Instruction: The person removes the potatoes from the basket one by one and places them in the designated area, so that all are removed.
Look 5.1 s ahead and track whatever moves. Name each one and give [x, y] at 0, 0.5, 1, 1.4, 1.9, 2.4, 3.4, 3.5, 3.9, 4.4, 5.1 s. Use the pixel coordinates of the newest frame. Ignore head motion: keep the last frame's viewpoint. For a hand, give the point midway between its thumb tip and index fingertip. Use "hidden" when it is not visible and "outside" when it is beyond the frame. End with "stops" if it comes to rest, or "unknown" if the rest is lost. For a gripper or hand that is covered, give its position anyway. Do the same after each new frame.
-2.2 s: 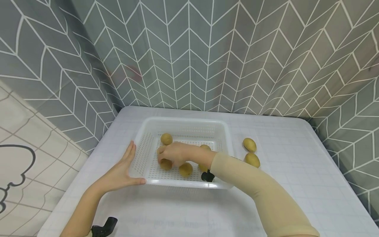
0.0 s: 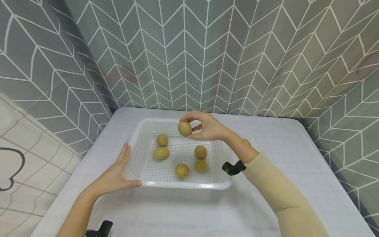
small round potato: [185, 129] [196, 127] [205, 124] [212, 123] [223, 123] [235, 124] [253, 125] [255, 125] [262, 127] [267, 129] [268, 137]
right hand: [183, 130] [195, 128] [204, 126] [212, 124] [222, 125] [234, 125] [253, 126] [255, 127] [262, 128] [266, 130] [267, 139]

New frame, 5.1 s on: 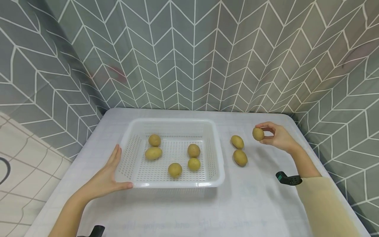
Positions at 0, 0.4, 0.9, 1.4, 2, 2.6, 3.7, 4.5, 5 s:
small round potato: [258, 134] [256, 140] [252, 145] [249, 146] stops
right hand: [258, 135] [256, 141] [253, 146] [250, 147] [253, 142] [243, 136] [211, 135] [187, 138] [176, 142]

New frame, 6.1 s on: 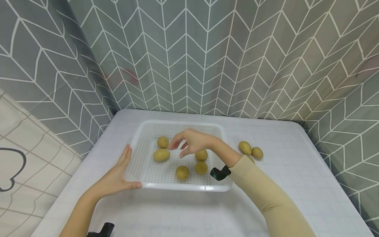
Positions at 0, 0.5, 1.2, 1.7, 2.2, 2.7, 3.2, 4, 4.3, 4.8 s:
round yellow potato: [182, 173] [182, 173] [182, 173] [184, 174] [177, 160] [184, 147] [198, 142] [216, 141] [227, 142] [243, 142]
right hand: [173, 155] [175, 164] [178, 175] [183, 178] [175, 163] [183, 149] [197, 144] [216, 143] [227, 144] [242, 145]

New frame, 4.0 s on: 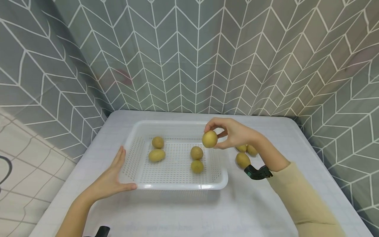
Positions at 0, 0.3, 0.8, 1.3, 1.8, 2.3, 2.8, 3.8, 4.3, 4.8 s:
round yellow potato: [210, 139] [220, 140] [236, 139] [248, 138] [259, 137] [266, 139] [270, 144] [264, 149] stops
right hand: [209, 141] [220, 142] [236, 142] [248, 139] [258, 140] [266, 142] [269, 145] [263, 149] [264, 147] [265, 141]

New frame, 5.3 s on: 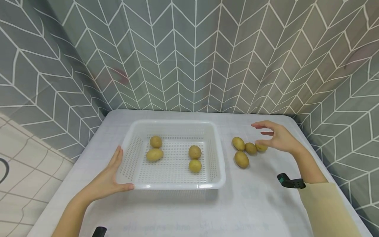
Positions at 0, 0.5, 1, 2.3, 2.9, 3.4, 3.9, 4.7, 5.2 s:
right hand: [254, 135] [244, 134] [229, 133] [181, 135] [162, 139] [150, 144] [149, 151] [150, 157] [153, 158]

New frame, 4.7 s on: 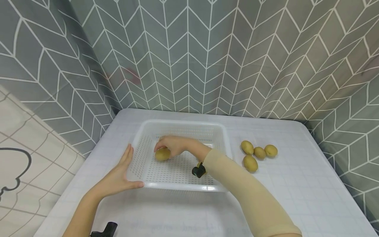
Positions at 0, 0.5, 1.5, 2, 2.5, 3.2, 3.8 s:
oval yellow potato: [163, 155] [164, 156] [165, 158] [169, 145] [176, 134] [193, 126] [204, 123]
right hand: [160, 156] [162, 157] [163, 160] [165, 148] [173, 136] [190, 128] [201, 126]

